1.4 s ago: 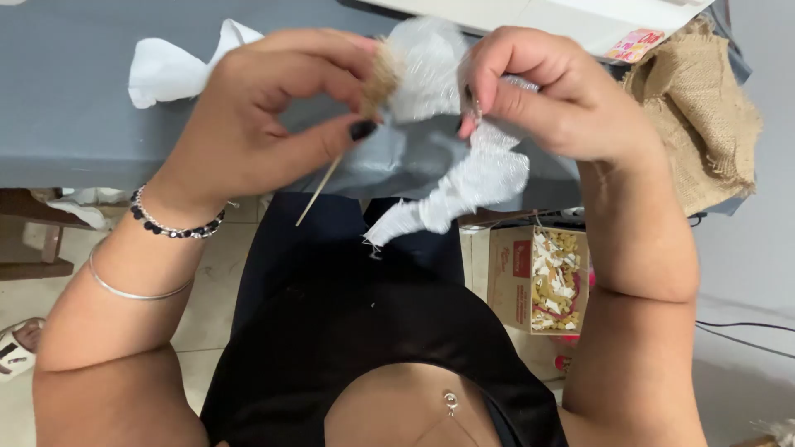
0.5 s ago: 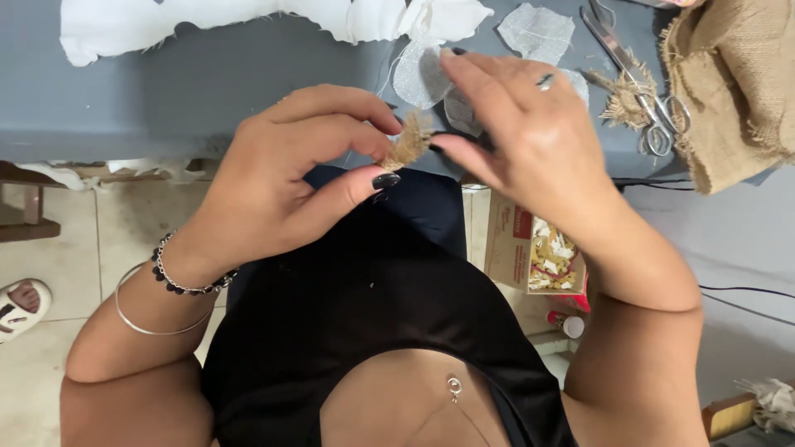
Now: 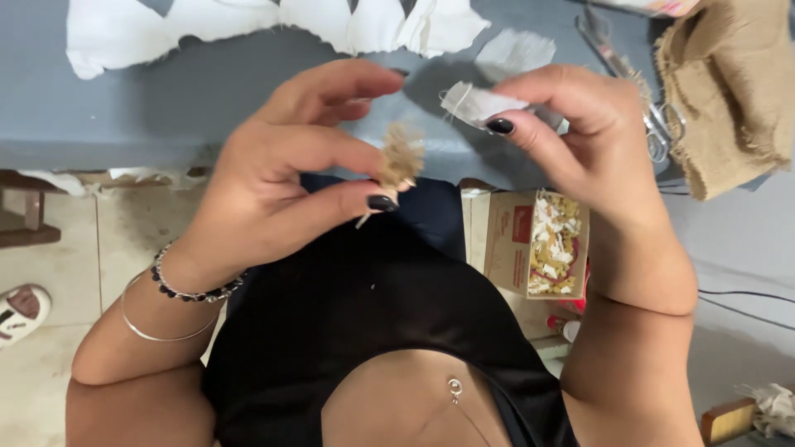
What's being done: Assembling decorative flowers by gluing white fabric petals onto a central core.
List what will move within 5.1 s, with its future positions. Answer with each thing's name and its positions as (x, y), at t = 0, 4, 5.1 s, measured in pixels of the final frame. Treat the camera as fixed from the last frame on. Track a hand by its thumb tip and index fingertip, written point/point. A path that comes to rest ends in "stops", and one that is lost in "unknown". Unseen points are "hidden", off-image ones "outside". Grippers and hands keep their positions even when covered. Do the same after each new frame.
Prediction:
sheer sparkly white petal strip: (499, 97) (524, 89) (358, 45)
wooden stick with burlap tip: (390, 176) outside hidden
metal scissors: (631, 84) outside (654, 209)
right hand: (498, 119)/(488, 101) outside (518, 200)/(558, 208)

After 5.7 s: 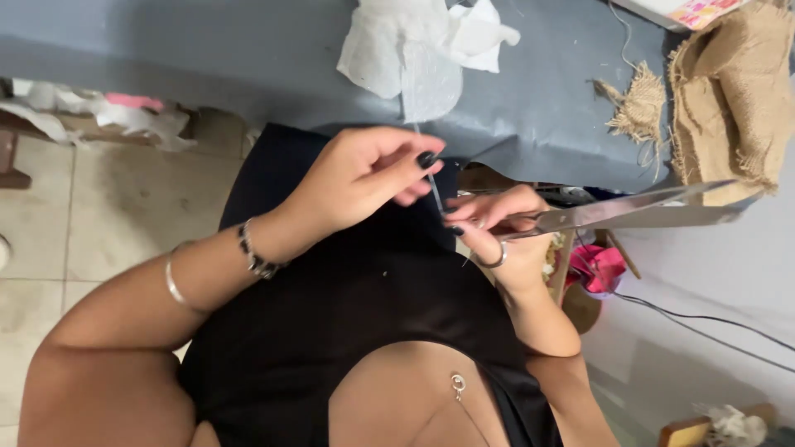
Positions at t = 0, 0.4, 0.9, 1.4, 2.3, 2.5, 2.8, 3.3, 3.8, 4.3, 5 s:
sheer sparkly white petal strip: (404, 56) (403, 77) (405, 78) (410, 85) (410, 79) (410, 80) (409, 69) (427, 93) (402, 86) outside outside
metal scissors: (590, 216) (537, 245) (476, 194) (457, 183) (442, 180) (446, 191) (597, 180) (644, 73) (721, 101) stops
left hand: (424, 159)/(436, 147) (403, 152)/(415, 140) (386, 174)/(400, 134) (395, 182)/(409, 148) (403, 192)/(418, 190) (396, 192)/(407, 181) (299, 187)/(306, 183) (419, 45)/(454, 30) (383, 68)/(411, 4) outside outside
right hand: (448, 230)/(484, 227) (524, 311)/(523, 247) (506, 263)/(525, 232) (495, 246)/(508, 215) (482, 249)/(504, 209) (482, 261)/(515, 212) (596, 243)/(596, 198) (614, 102)/(618, 74) (439, 77)/(453, 80) outside outside

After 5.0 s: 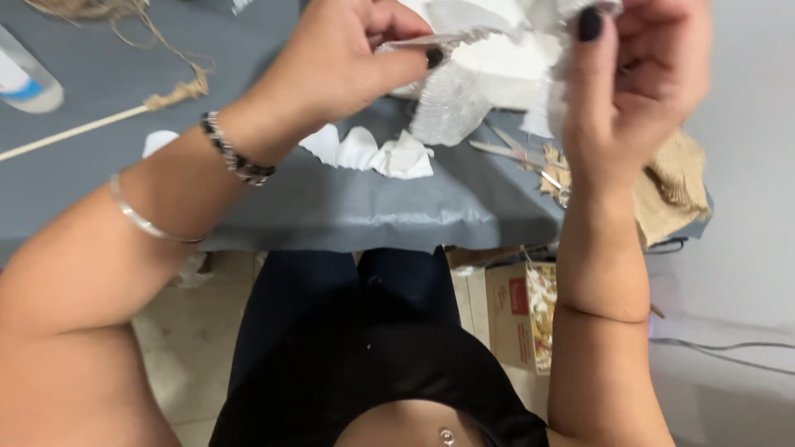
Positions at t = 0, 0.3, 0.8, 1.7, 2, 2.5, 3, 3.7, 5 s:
sheer sparkly white petal strip: (484, 56) (489, 147) (488, 186) (516, 161) (502, 177) (568, 209) (498, 169) (525, 164) (467, 179)
left hand: (421, 66)/(440, 47) (438, 130)/(463, 102) (493, 149)/(491, 135) (353, 30)/(334, 63) (392, 97)/(368, 83) (501, 142)/(500, 139) (505, 125)/(513, 105) (501, 165)/(504, 97) (386, 178)/(411, 179)
right hand: (602, 10)/(610, 5) (545, 146)/(556, 113) (512, 154)/(526, 116) (567, 144)/(570, 127) (567, 146)/(568, 131) (621, 162)/(625, 131) (521, 131)/(538, 95) (559, 131)/(580, 97) (579, 189)/(557, 153)

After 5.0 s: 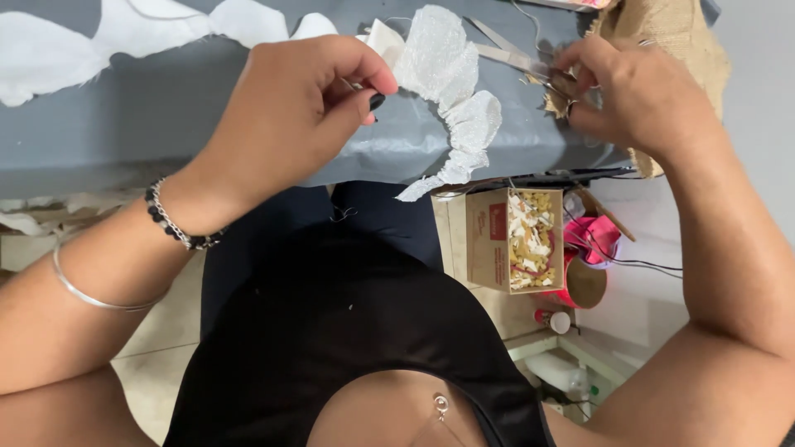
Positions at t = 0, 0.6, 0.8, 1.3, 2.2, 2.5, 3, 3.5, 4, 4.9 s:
sheer sparkly white petal strip: (460, 102) (460, 106) (447, 102) (440, 100) (436, 93) (436, 92) (442, 95) (442, 91) (439, 90) (455, 117)
metal scissors: (540, 70) (604, 53) (658, 66) (471, 166) (432, 131) (431, 138) (441, 133) (444, 132) (433, 129) (599, 84)
left hand: (352, 99)/(386, 100) (378, 99)/(372, 94) (368, 92)/(353, 97) (361, 118)/(347, 113) (348, 126)/(354, 125) (352, 127)/(357, 123) (355, 131)/(359, 128) (351, 136)/(362, 135) (358, 140)/(361, 142) (397, 164)/(398, 129)
right hand: (585, 113)/(565, 66) (627, 100)/(637, 56) (617, 145)/(630, 84) (504, 240)/(507, 216) (472, 207)/(474, 189) (468, 211)/(476, 193) (476, 211)/(483, 195) (474, 200)/(478, 187) (464, 207)/(475, 186) (608, 145)/(626, 89)

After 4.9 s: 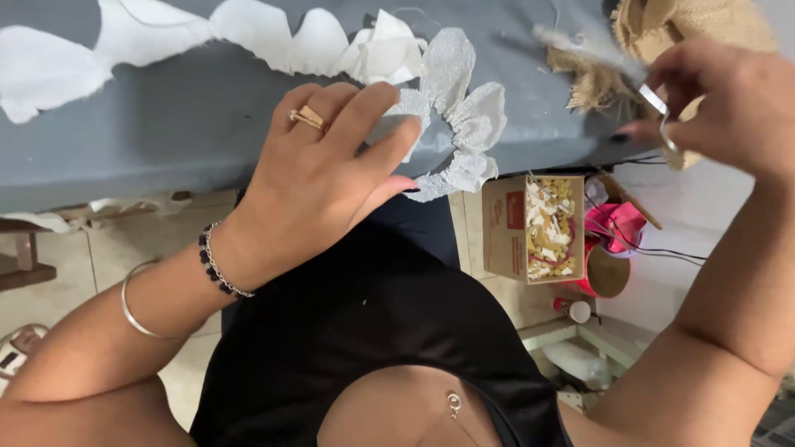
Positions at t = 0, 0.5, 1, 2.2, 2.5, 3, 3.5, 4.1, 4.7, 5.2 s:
sheer sparkly white petal strip: (462, 118) (438, 107) (531, 60) (434, 78) (429, 90) (507, 125) (577, 154) (512, 59) (433, 93) (433, 93)
wooden stick with burlap tip: outside outside outside outside outside outside (215, 136) (397, 193) (376, 217) (435, 211)
metal scissors: (621, 72) (594, 57) stops
left hand: (403, 166)/(401, 133) (340, 126)/(360, 138) unknown
right hand: (631, 137)/(651, 76) (457, 138)/(493, 90) (557, 44)/outside (371, 170)/(388, 106) (379, 150)/(374, 126) (528, 120)/(514, 109) (632, 147)/(647, 127) (573, 56)/(596, 38) (417, 200)/(414, 162) (435, 214)/(425, 191)

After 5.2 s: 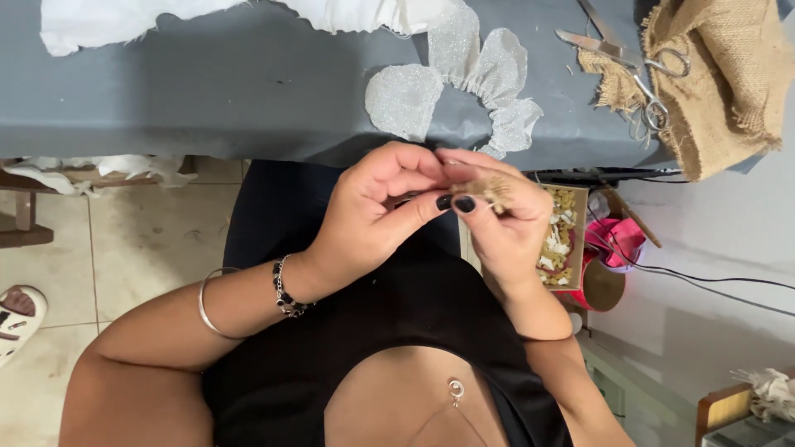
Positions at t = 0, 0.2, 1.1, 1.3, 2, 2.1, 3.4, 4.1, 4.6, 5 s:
sheer sparkly white petal strip: (475, 75) (475, 75) (485, 162) (487, 141) (464, 135) (465, 128) (428, 75) (391, 89) (383, 50) (403, 50)
wooden stick with burlap tip: (466, 194) (512, 183) (618, 170) (595, 161) (569, 180) (573, 177) (436, 202) (466, 141) (544, 87) (532, 157)
left hand: (443, 200)/(441, 175) (427, 163)/(409, 116) (437, 178)/(411, 28) (450, 214)/(474, 164) (454, 156)/(434, 142) (458, 143)/(442, 132) (359, 172)/(363, 174) (331, 134)/(309, 100) (297, 52)/outside (408, 96)/(441, 64)
right hand: (467, 196)/(456, 174) (531, 172)/(518, 149) (539, 148)/(572, 130) (563, 125)/(592, 111) (521, 133)/(532, 121) (529, 129)/(538, 116) (396, 157)/(387, 155) (456, 128)/(458, 122) (485, 99)/(519, 60) (466, 131)/(465, 128)

